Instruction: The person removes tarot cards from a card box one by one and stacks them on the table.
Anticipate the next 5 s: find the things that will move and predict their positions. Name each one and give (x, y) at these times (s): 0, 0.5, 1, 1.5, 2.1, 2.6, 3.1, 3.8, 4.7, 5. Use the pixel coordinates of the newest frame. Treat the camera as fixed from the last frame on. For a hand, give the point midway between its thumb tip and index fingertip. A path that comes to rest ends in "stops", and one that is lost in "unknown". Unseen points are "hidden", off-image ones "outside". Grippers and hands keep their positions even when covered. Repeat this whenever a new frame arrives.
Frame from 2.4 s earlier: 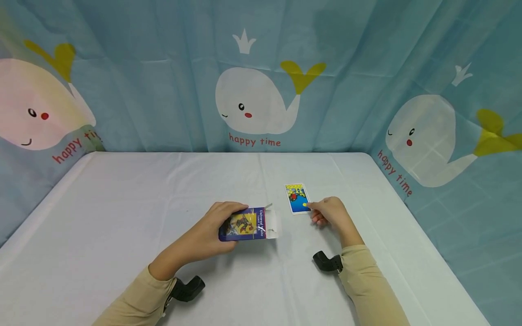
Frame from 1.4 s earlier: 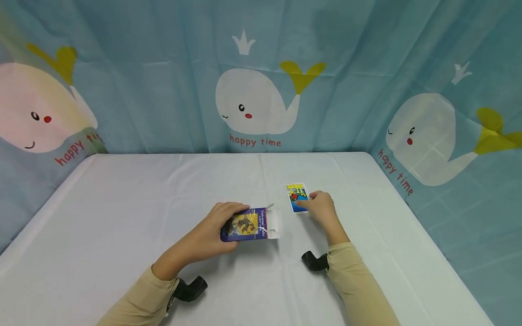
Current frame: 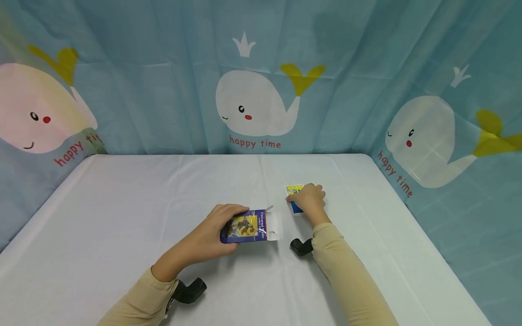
blue tarot card with gold cups and silhouette: hidden hidden hidden hidden hidden (272, 228) (276, 227) (282, 227) (289, 232) (297, 223)
right hand: (293, 196) (295, 194) (288, 203) (280, 214) (266, 224) (267, 228) (273, 220) (287, 216) (304, 224) (314, 221)

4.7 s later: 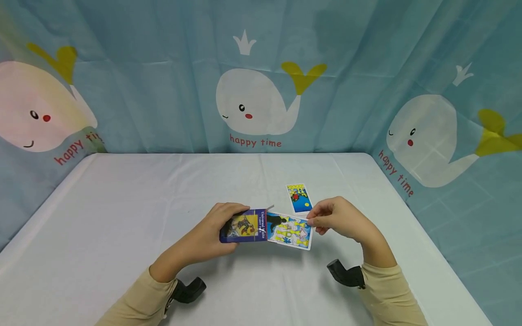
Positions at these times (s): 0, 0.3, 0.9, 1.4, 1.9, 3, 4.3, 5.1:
blue tarot card with gold cups and silhouette: (290, 231) (297, 222) (306, 196) (300, 195) stops
right hand: (304, 224) (315, 220) (319, 204) (309, 207) (308, 206) (309, 212) (308, 214) (296, 202)

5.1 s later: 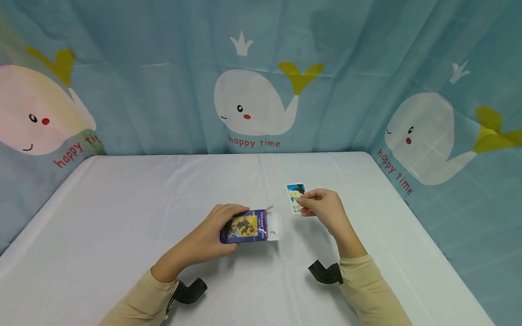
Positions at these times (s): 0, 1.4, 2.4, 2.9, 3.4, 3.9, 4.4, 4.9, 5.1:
yellow and white tarot card with colorful figures: hidden hidden (270, 226) (274, 225) (277, 226) (280, 222) (286, 221) (291, 214) (294, 209)
right hand: (295, 202) (265, 221) (264, 225) (270, 218) (275, 216) (288, 211) (297, 209) (306, 203) (310, 200)

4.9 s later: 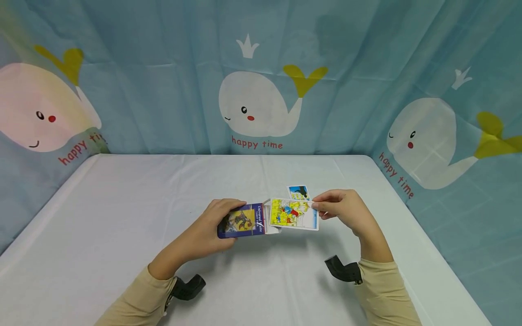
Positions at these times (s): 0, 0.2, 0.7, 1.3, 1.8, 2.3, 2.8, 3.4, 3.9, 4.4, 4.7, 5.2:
yellow and white tarot card with colorful figures: (294, 215) (297, 210) (300, 199) (302, 194) (301, 195) (302, 197) (301, 198) (300, 199) (301, 198) (302, 198) (302, 198) (301, 194)
right hand: (309, 205) (313, 201) (317, 198) (312, 202) (308, 206) (308, 209) (309, 212) (310, 213) (310, 213) (310, 213) (309, 213) (308, 206)

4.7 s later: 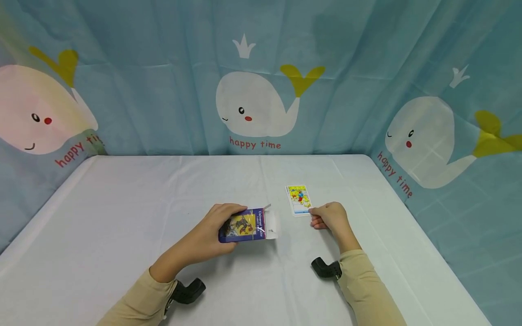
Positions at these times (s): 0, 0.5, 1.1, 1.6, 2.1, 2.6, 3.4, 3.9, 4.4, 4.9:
white tarot card with black cloaked figure: hidden hidden hidden hidden hidden hidden (274, 224) (278, 226) (286, 222) (290, 225)
right hand: (308, 213) (307, 206) (285, 207) (271, 216) (265, 221) (263, 224) (270, 217) (277, 215) (295, 209) (304, 217)

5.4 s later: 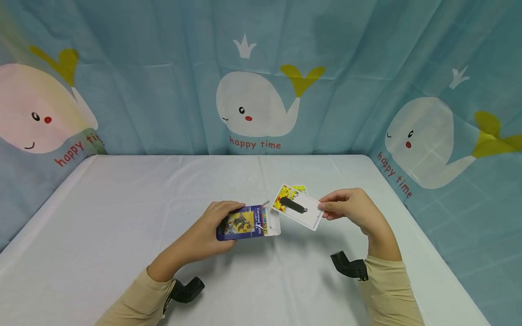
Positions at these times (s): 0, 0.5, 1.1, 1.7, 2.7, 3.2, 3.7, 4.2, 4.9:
white tarot card with black cloaked figure: (298, 207) (301, 198) (303, 193) (301, 194) (300, 198) stops
right hand: (315, 206) (317, 202) (316, 201) (308, 204) (307, 211) (308, 213) (307, 215) (306, 216) (301, 206)

